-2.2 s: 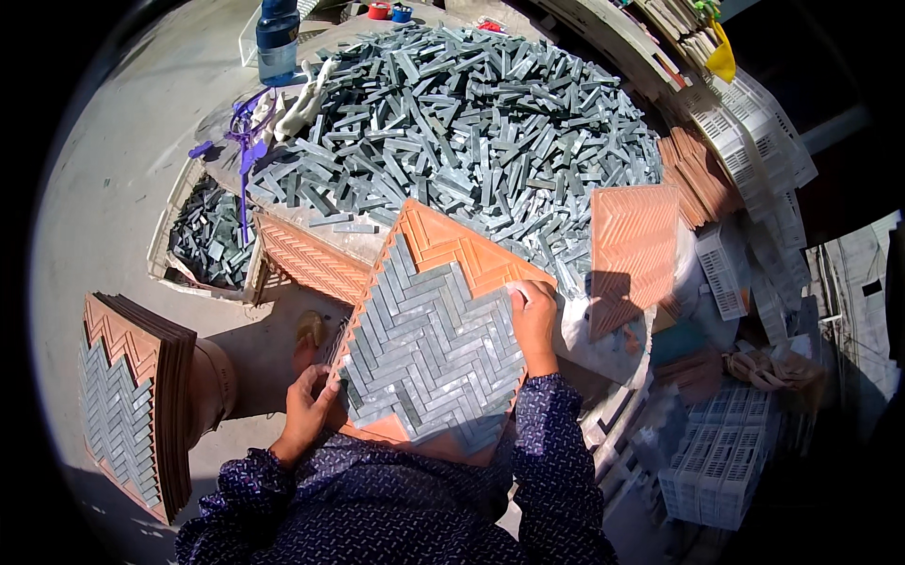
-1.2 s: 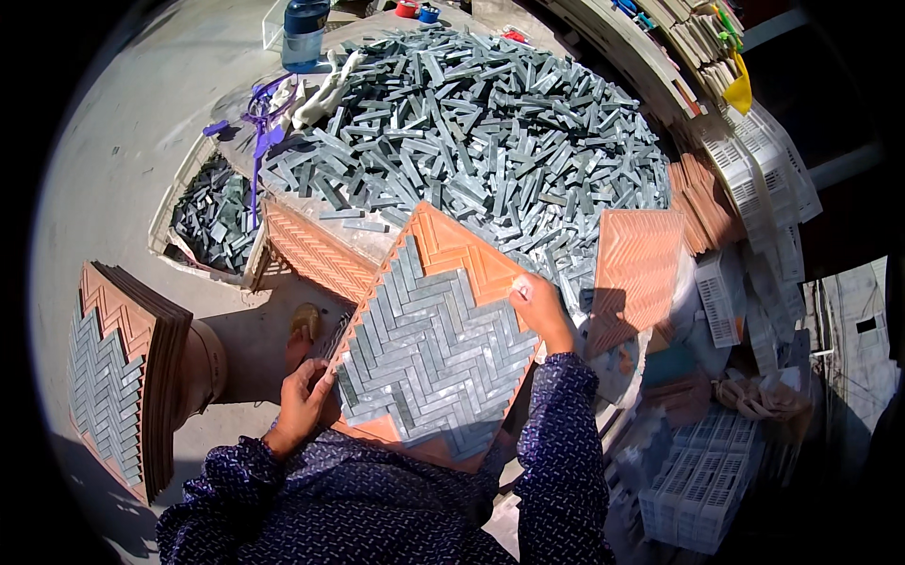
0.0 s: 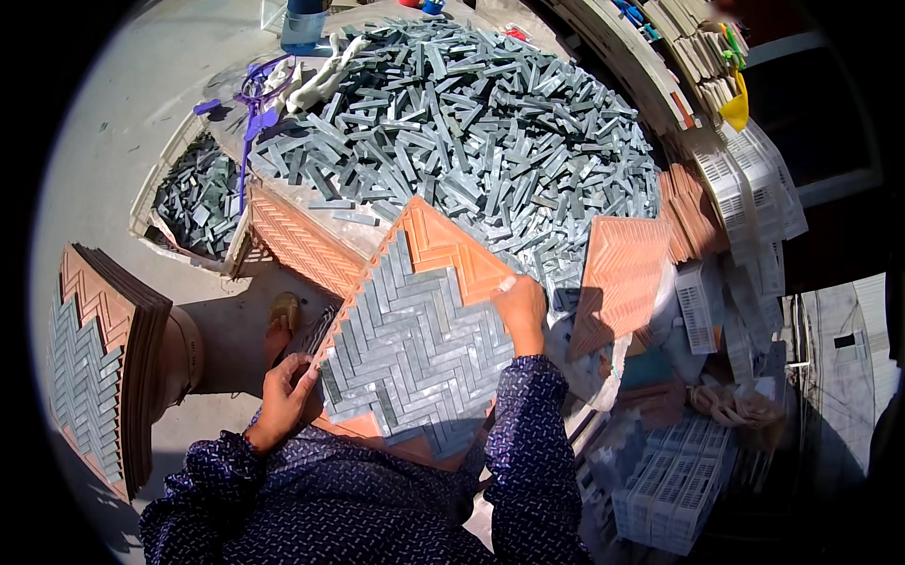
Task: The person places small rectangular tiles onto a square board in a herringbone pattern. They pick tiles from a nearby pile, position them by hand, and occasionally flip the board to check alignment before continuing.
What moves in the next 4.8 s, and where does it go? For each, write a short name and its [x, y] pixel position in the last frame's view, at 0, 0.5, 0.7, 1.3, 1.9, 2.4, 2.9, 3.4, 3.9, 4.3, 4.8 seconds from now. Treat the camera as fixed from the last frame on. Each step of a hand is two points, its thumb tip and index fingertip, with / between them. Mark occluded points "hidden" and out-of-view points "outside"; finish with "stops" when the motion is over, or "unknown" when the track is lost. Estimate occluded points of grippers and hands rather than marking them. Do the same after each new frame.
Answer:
small gray rectangular tile: hidden hidden hidden hidden [333, 381] [336, 378] [364, 404] [345, 395] [337, 383] [336, 380] [346, 371]
left hand: [314, 370]/[315, 365] [315, 369]/[315, 364] [314, 369]/[316, 365] [313, 368]/[312, 364] [318, 374]/[317, 366] [337, 387]/[327, 365] [318, 367]/[327, 361] [318, 367]/[327, 361] [319, 369]/[329, 361] [328, 374]/[329, 366] [341, 362]/[331, 356]
right hand: [499, 289]/[506, 290] [502, 290]/[509, 297] [538, 310]/[539, 316] [493, 290]/[496, 290] [479, 293]/[482, 283] [340, 376]/[332, 362] [385, 430]/[382, 429] [366, 406]/[355, 397] [340, 371]/[330, 358] [338, 372]/[332, 354] [400, 403]/[397, 395]

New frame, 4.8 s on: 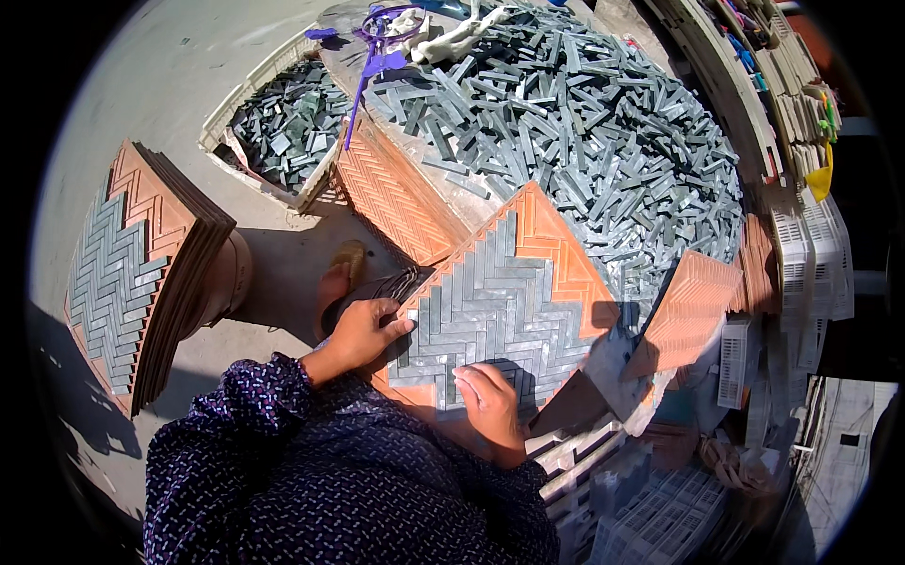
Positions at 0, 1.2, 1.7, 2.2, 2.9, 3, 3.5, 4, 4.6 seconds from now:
orange board filled with gray herringbone tiles: [493, 314] [490, 315] [492, 315] [492, 315] [489, 316] [487, 315] [490, 317] [494, 316] [506, 328]
small gray rectangular tile: [451, 384] [457, 415] [449, 387] [450, 377] [443, 373] [441, 373] hidden hidden hidden
left hand: [412, 327]/[399, 317] [407, 326]/[398, 319] [410, 327]/[399, 320] [407, 326]/[397, 321] [400, 322]/[395, 318] [399, 322]/[395, 317] [400, 322]/[394, 316] [396, 315]/[389, 308] [500, 336]/[528, 283]
right hand: [461, 381]/[460, 373] [456, 435]/[466, 432] [450, 378]/[449, 365] [443, 390]/[457, 378] [447, 389]/[452, 373] [448, 390]/[452, 372] [430, 388]/[446, 351] [400, 393]/[417, 352] [528, 423]/[547, 412]

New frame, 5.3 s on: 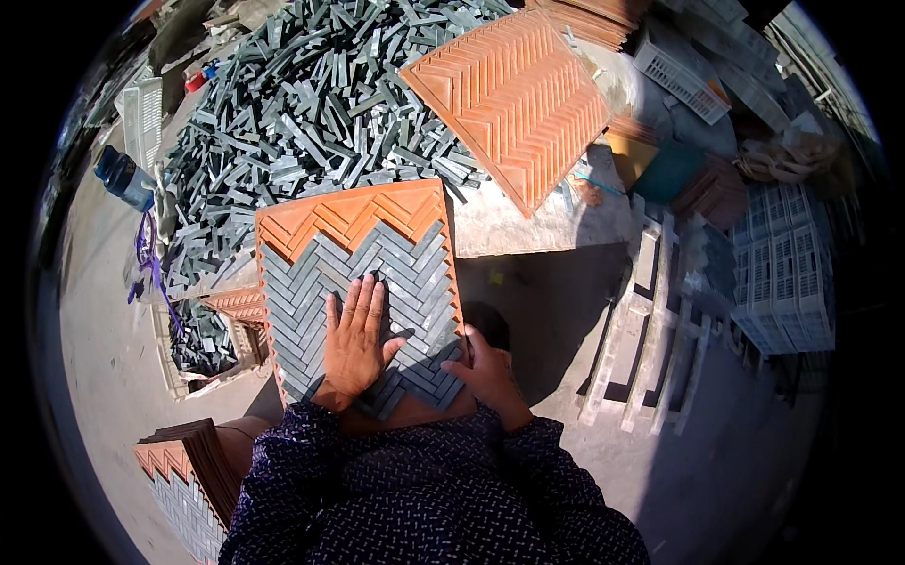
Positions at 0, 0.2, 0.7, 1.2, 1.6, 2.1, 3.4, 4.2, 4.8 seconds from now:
orange board filled with gray herringbone tiles: [362, 304] [358, 309] [337, 334] [251, 400] [197, 509] [200, 513] [217, 498] [182, 510] [182, 510]
empty orange herringbone board: [512, 103] [512, 103] [512, 103] [512, 103] [512, 103] [512, 103] [512, 103] [535, 100] [480, 196]
left hand: [408, 340]/[378, 283] [405, 409]/[394, 364] [318, 443]/[352, 419] [236, 453]/[250, 419] outside/[220, 564] outside/[222, 563] outside [269, 429]/[264, 427] [319, 414]/[334, 401]
right hand: [448, 354]/[457, 326] [449, 348]/[453, 326] [461, 352]/[444, 349] [384, 421]/[370, 433] [453, 295]/[471, 282] [466, 292]/[484, 279] [453, 303]/[471, 286] [541, 187]/[513, 184] [566, 306]/[557, 301]

